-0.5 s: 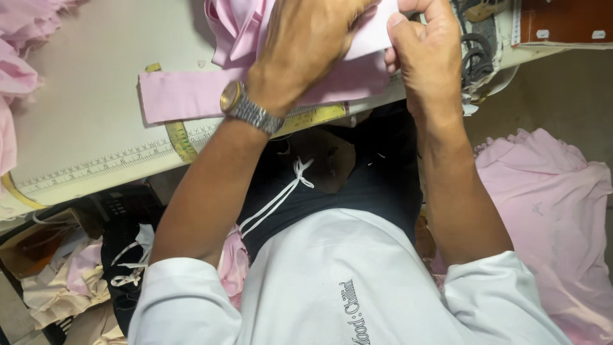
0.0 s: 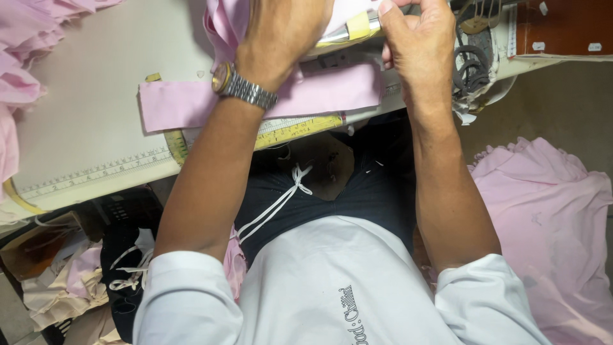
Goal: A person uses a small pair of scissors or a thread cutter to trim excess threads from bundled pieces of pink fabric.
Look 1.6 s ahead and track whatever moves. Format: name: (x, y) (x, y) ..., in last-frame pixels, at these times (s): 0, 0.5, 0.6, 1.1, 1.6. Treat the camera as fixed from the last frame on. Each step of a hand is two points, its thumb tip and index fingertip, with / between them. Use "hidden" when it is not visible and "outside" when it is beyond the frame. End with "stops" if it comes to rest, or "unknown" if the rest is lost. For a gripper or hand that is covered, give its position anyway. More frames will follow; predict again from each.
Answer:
pink fabric strip: (287, 94) (287, 94) (260, 96) (261, 96) (309, 77)
left hand: outside/(316, 13) (358, 70)/(365, 63) (369, 102)/(368, 85) (363, 98)/(358, 101) (187, 114)/(210, 70)
right hand: (386, 9)/(393, 14) (429, 87)/(431, 86) (414, 84)/(413, 82) (380, 84)/(377, 103) (426, 48)/(428, 61)

